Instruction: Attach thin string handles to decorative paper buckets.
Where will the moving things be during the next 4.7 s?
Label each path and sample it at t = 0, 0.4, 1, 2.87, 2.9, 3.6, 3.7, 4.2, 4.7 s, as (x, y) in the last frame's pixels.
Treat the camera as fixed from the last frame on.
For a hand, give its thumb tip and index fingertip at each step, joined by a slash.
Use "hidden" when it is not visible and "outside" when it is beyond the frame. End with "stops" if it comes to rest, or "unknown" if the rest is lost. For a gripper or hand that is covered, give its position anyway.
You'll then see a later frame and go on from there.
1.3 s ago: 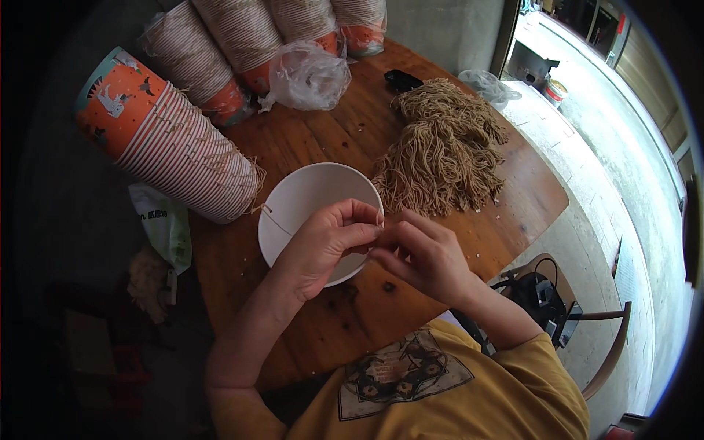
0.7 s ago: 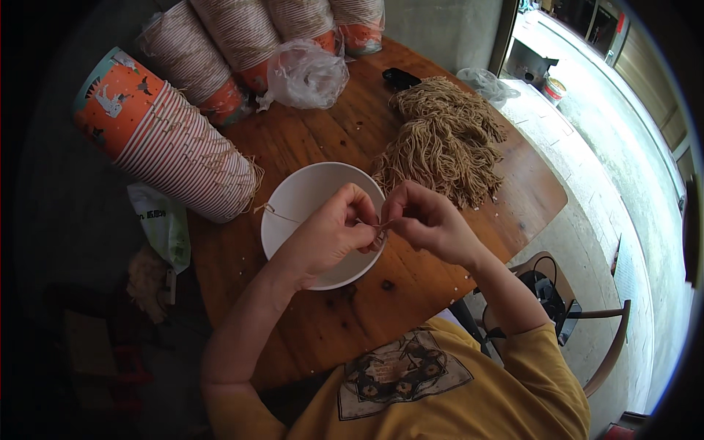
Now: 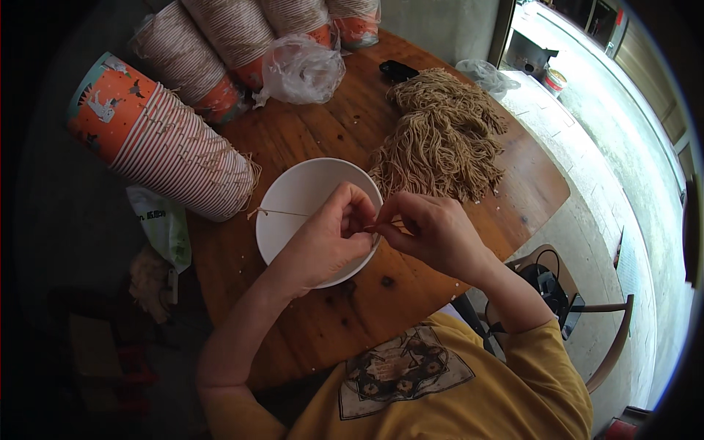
thin tan string handle: (301, 216) (301, 219) (304, 220) (306, 216) (306, 217) (309, 214) (309, 210) (316, 208) (318, 211)
left hand: (374, 239)/(372, 217) (360, 240)/(363, 224) (371, 236)/(366, 228) (378, 225)/(369, 208) (378, 225)/(369, 208) (377, 227)/(368, 211) (377, 227)/(369, 211) (376, 239)/(375, 214) (375, 231)/(375, 225)
right hand: (384, 231)/(390, 219) (383, 236)/(386, 225) (386, 240)/(393, 230) (390, 233)/(395, 224) (391, 235)/(395, 225) (393, 237)/(396, 229) (392, 231)/(394, 226) (399, 218)/(396, 227) (401, 225)/(394, 233)

